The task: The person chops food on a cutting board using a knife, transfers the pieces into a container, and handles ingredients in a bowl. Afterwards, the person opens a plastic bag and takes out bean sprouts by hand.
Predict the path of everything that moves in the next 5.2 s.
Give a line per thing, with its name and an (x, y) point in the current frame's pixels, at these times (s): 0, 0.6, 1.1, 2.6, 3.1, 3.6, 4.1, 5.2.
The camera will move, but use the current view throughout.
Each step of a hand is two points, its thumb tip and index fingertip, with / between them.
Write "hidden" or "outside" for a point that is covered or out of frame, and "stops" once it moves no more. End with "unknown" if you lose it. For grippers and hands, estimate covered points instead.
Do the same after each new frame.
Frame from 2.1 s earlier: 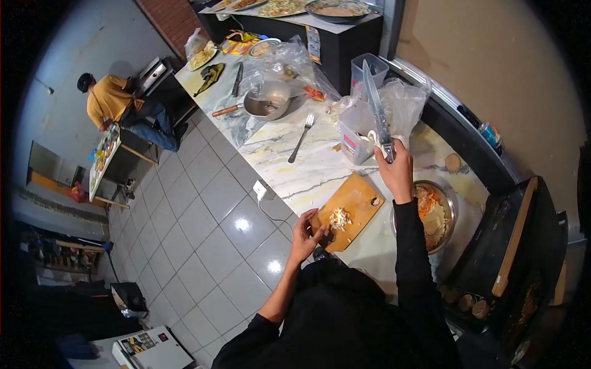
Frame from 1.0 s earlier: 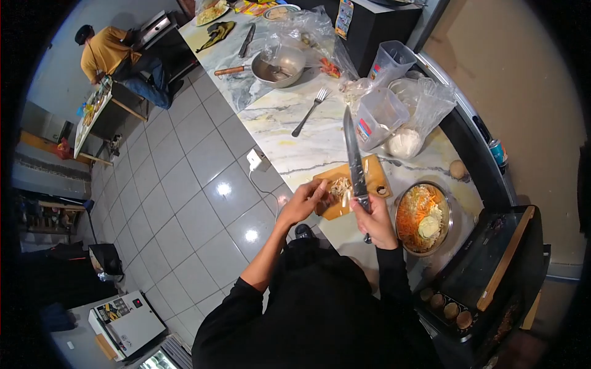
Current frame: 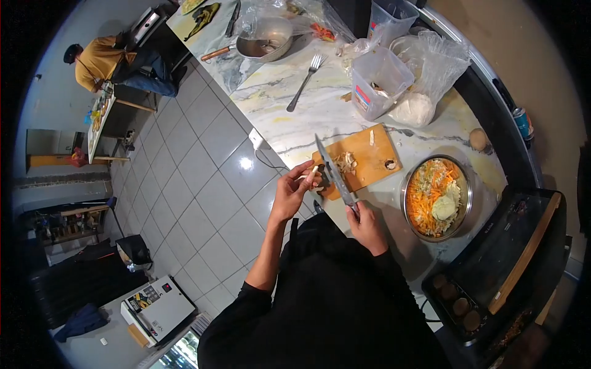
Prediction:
large kitchen knife with black handle: (339, 181) (350, 169) (349, 171) (345, 166) (343, 159) stops
handful of mushroom slices: (313, 175) (320, 180) (330, 167) stops
pile of chopped white mushroom: (346, 163) (353, 160) (357, 157) stops
left hand: (313, 176)/(314, 162) (329, 175)/(333, 162) (326, 166)/(331, 156) (335, 164)/(334, 160) stops
right hand: (347, 209)/(353, 211) (356, 199)/(363, 202) (353, 199)/(359, 205) (348, 192)/(356, 196) (347, 189)/(356, 194) (348, 188)/(358, 191) (343, 187)/(354, 190) (342, 190)/(346, 196)

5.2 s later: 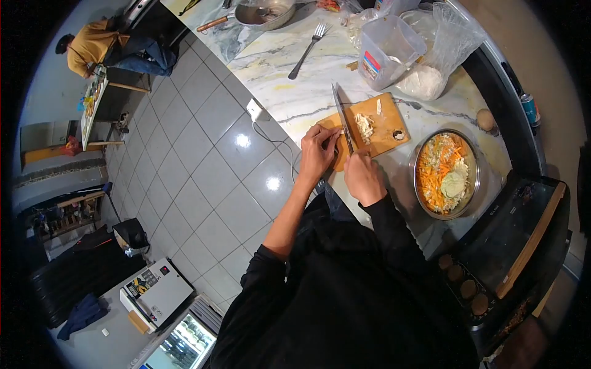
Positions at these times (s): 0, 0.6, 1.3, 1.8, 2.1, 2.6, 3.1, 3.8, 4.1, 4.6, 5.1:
handful of mushroom slices: (337, 135) (336, 135) (335, 138) (334, 138) (334, 140) (334, 141) (334, 142) (332, 141) (331, 146) (333, 143) (340, 145)
right hand: (349, 161)/(352, 168) (346, 157)/(358, 154) (349, 158)/(358, 160) (344, 156)/(356, 160) (348, 157)/(352, 160) (350, 160)/(359, 156) (346, 159)/(350, 163) (344, 156)/(347, 157) (353, 160)/(358, 160) (354, 167)/(365, 167) (351, 168)/(358, 168)

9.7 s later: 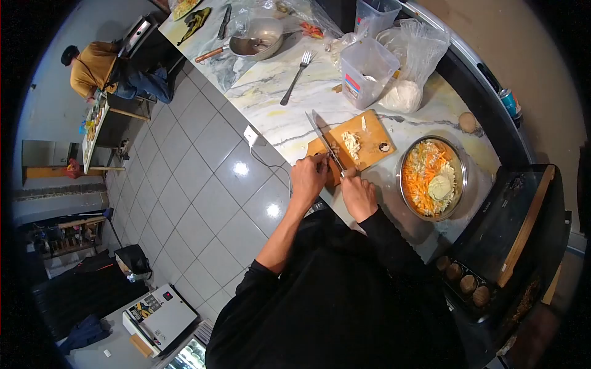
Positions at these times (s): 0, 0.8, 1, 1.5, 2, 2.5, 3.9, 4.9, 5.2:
left hand: (324, 162)/(325, 158) (324, 156)/(321, 155) (319, 159)/(317, 154) (323, 157)/(320, 154) (324, 157)/(320, 155) (320, 159)/(319, 154) (322, 157)/(321, 154) (323, 155)/(316, 148) (322, 155)/(316, 149)

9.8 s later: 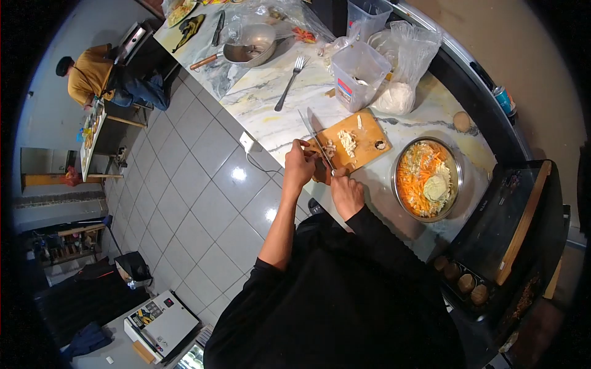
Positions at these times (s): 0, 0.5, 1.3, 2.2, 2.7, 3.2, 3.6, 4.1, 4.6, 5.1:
large kitchen knife with black handle: (322, 151) (321, 149) (324, 152) (322, 151) (331, 148) (345, 150) (361, 151) (363, 149) (394, 152) (396, 153)
handful of mushroom slices: (314, 157) (316, 158) (314, 159) (316, 157) (316, 154) (328, 151) (329, 149) (349, 144) (357, 144) (357, 144)
left hand: (315, 156)/(306, 145) (318, 157)/(315, 157) (319, 157)/(318, 157) (318, 156)/(316, 156) (316, 153)/(313, 151) (325, 152)/(324, 146) (335, 154)/(332, 138) (344, 153)/(346, 139) (358, 131)/(361, 123) (358, 123)/(361, 112)
right hand: (335, 179)/(340, 178) (336, 177)/(341, 178) (340, 173)/(344, 173) (337, 179)/(341, 177) (342, 178)/(353, 176) (353, 181)/(362, 181) (367, 187)/(375, 189) (367, 187)/(373, 190) (385, 190)/(391, 195) (387, 191)/(393, 192)

